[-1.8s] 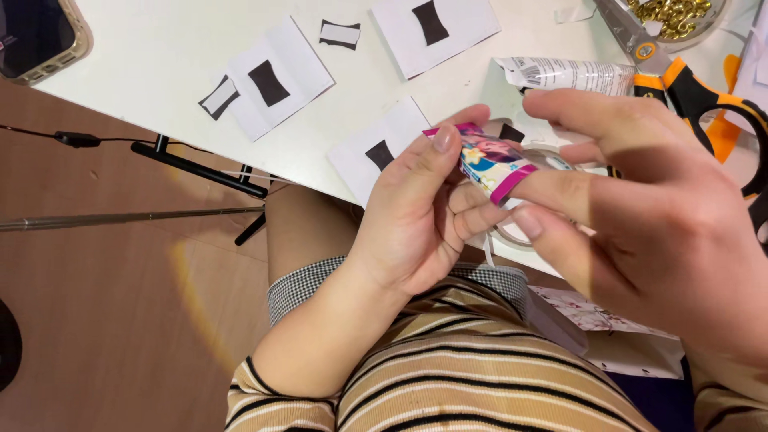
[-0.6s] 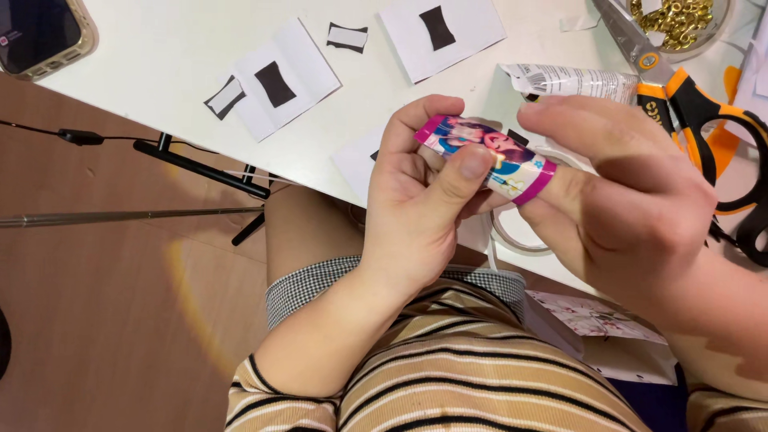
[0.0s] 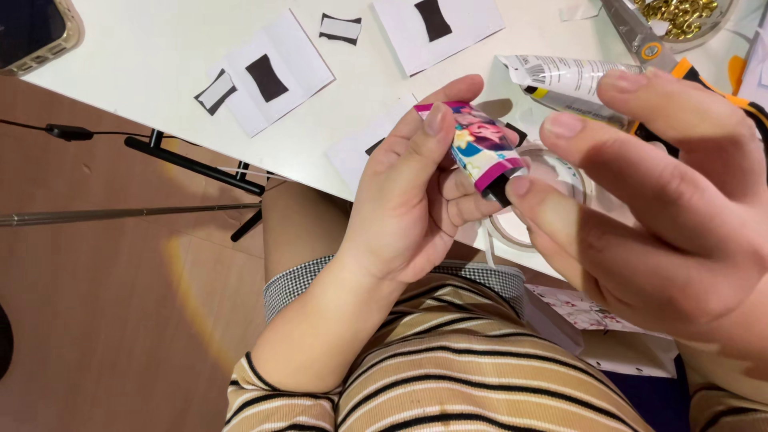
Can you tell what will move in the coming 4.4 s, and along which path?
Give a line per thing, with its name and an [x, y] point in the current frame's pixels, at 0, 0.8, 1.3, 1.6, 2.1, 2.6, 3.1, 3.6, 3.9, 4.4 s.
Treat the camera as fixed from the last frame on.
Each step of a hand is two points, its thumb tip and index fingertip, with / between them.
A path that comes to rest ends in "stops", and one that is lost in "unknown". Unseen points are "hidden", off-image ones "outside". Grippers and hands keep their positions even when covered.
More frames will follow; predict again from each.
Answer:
colorful printed paper packet with magenta edges: [480, 145] [478, 137] [487, 142] [476, 136] [482, 142] [477, 139] [542, 131] [511, 157] [513, 168] [499, 175]
left hand: [439, 114]/[477, 86] [458, 119]/[460, 82] [452, 119]/[462, 86] [436, 107]/[464, 91] [445, 117]/[464, 90] [451, 121]/[451, 85] [485, 167]/[487, 136] [465, 185]/[456, 166] [464, 185]/[458, 183] [449, 188]/[442, 182]
right hand: [532, 200]/[519, 190] [522, 169]/[508, 162] [527, 172]/[505, 167] [510, 174]/[485, 159] [522, 172]/[506, 170] [495, 175]/[489, 157] [525, 168]/[514, 144] [499, 190]/[487, 183] [494, 206]/[490, 196] [488, 209]/[492, 199]

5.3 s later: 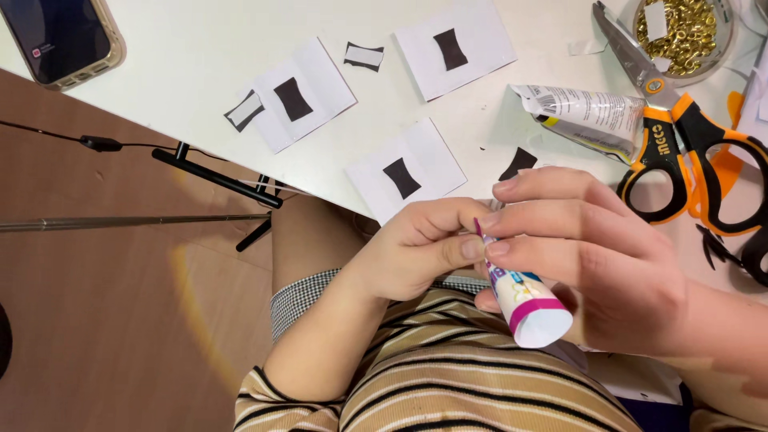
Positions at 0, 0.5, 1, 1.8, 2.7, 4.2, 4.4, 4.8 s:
colorful printed paper packet with magenta edges: [516, 288] [517, 276] [523, 231] [502, 196] [468, 245] [495, 286] [498, 296] [481, 291]
left hand: [480, 248]/[500, 236] [483, 238]/[497, 237] [481, 241]/[484, 233] [458, 230]/[457, 216] [415, 258]/[423, 252] [478, 283]/[504, 250] [485, 285]/[508, 258] [463, 283]/[491, 257]
right hand: [490, 301]/[498, 250] [481, 286]/[495, 239] [492, 267]/[496, 205] [495, 235]/[556, 171] [495, 277]/[474, 243] [613, 169]/[627, 107] [621, 155]/[653, 64] [668, 143]/[655, 74]

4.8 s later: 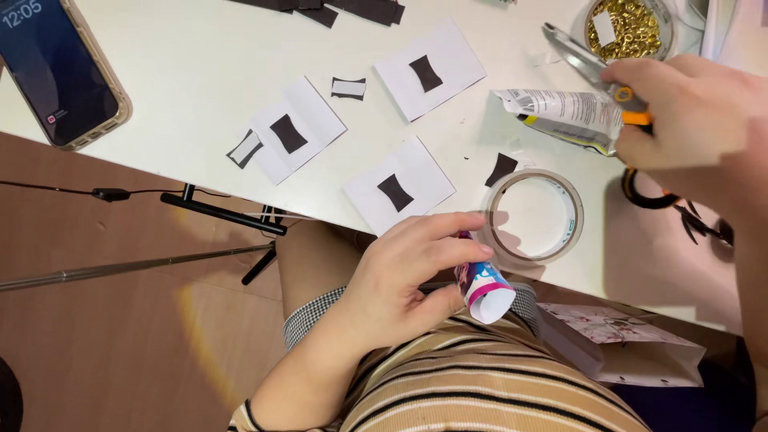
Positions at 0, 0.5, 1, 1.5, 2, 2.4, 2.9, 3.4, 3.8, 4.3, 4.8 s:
colorful printed paper packet with magenta edges: [482, 287] [467, 267] [472, 270] [502, 267] [506, 255] [498, 234] [501, 224] [500, 228] [503, 226] stops
orange and black scissors: [636, 108] [690, 79] [680, 73] stops
silver E7000 glue tube: [574, 118] [574, 118] [570, 115] [669, 174] [675, 181] [658, 177] [655, 184] [660, 209] [671, 178] [679, 158] [674, 160]
left hand: [465, 281]/[487, 254] [450, 275]/[466, 227] [475, 291]/[478, 236] [504, 294]/[509, 240] [503, 266]/[504, 228] [495, 228]/[493, 211] [487, 213]/[490, 202] [490, 218]/[487, 205] [491, 215]/[485, 204] [495, 213]/[490, 199] [521, 230]/[499, 196]
right hand: [636, 133]/[614, 73] [685, 62]/[657, 34] [588, 143]/[577, 88] [753, 166]/[707, 101] [722, 250]/[699, 162] [651, 239]/[660, 187] [631, 268]/[662, 203] [614, 258]/[614, 218] [621, 239]/[644, 202] [626, 219]/[662, 193] [637, 228]/[677, 193]

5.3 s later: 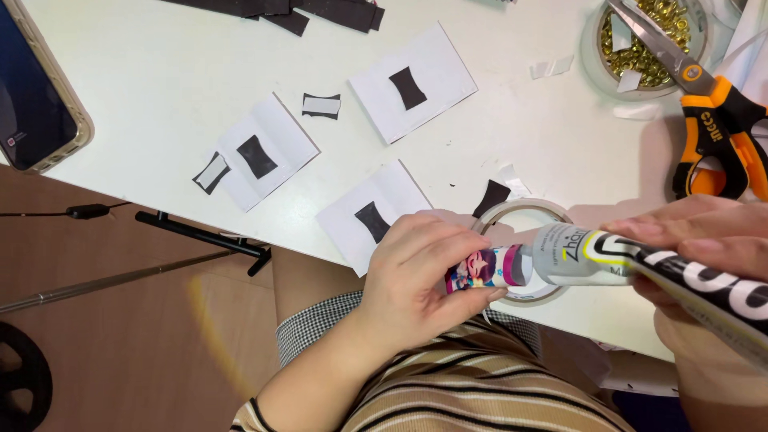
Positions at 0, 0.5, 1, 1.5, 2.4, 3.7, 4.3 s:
colorful printed paper packet with magenta edges: [485, 269] [486, 278] [484, 279] [500, 307] [490, 288] [505, 254] [484, 242]
silver E7000 glue tube: [660, 271] [660, 260] [669, 261] [665, 277] [638, 302] hidden [650, 199]
left hand: [502, 291]/[484, 241] [500, 309]/[491, 257] [502, 309]/[488, 249] [537, 340]/[507, 284] [520, 243]/[476, 245] [492, 266]/[492, 229] [485, 265]/[506, 213]
right hand: [657, 268]/[658, 242] [663, 286]/[694, 259] [664, 269]/[654, 233] [670, 293]/[651, 258] [652, 323]/[673, 279] unknown

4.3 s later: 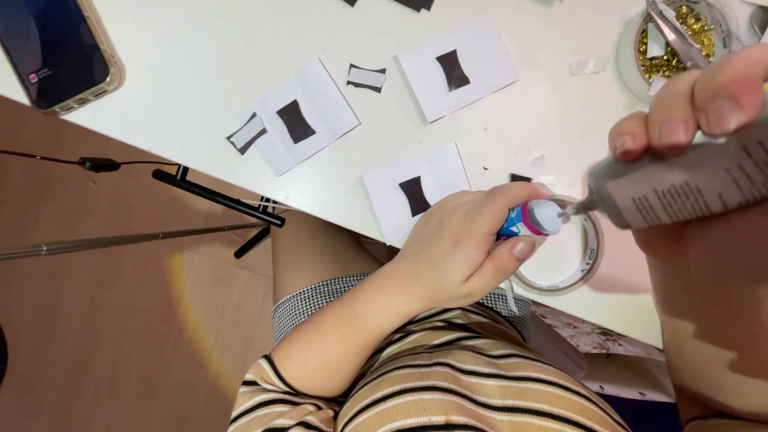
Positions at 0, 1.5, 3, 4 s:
colorful printed paper packet with magenta edges: [526, 220] [527, 235] [514, 239] [519, 244]
silver E7000 glue tube: [696, 185] [686, 216] [682, 232] [685, 228]
left hand: [530, 239]/[546, 195] [533, 245]/[542, 184] [540, 266]/[541, 210] [542, 279]/[546, 214]
right hand: outside/[733, 122] [736, 181]/[705, 179] [747, 249]/[705, 177] [741, 210]/[699, 166]

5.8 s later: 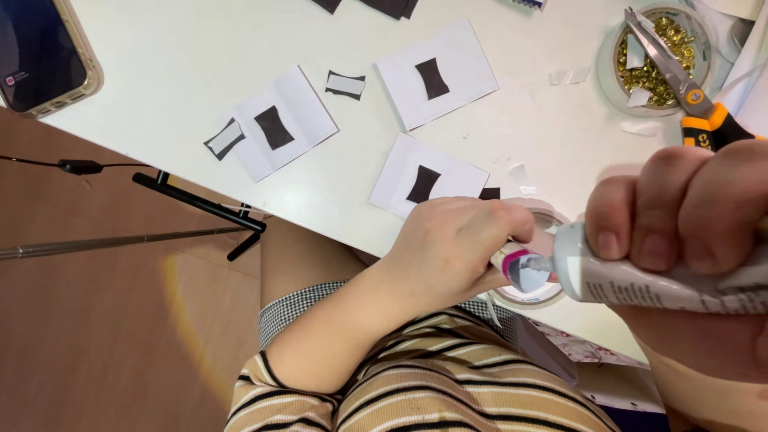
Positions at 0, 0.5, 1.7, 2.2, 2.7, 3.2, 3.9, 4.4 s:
colorful printed paper packet with magenta edges: [516, 263] [515, 285] [518, 262] [515, 256] [516, 250] [517, 249] [517, 263] [513, 263]
silver E7000 glue tube: [674, 278] [658, 309] [657, 281] [658, 262] [652, 254] [667, 248] [667, 254] [666, 262]
left hand: [543, 265]/[526, 235] [559, 244]/[517, 242] [536, 215]/[505, 224] [529, 216]/[510, 230] [533, 250]/[520, 227] [550, 273]/[526, 238] [554, 311]/[547, 251] [553, 314]/[559, 254]
right hand: [758, 285]/[724, 272] [748, 266]/[725, 287] [737, 289]/[704, 225] [724, 267]/[701, 212] [715, 253]/[670, 198] [729, 244]/[703, 194] [739, 251]/[698, 195] [752, 276]/[715, 202]

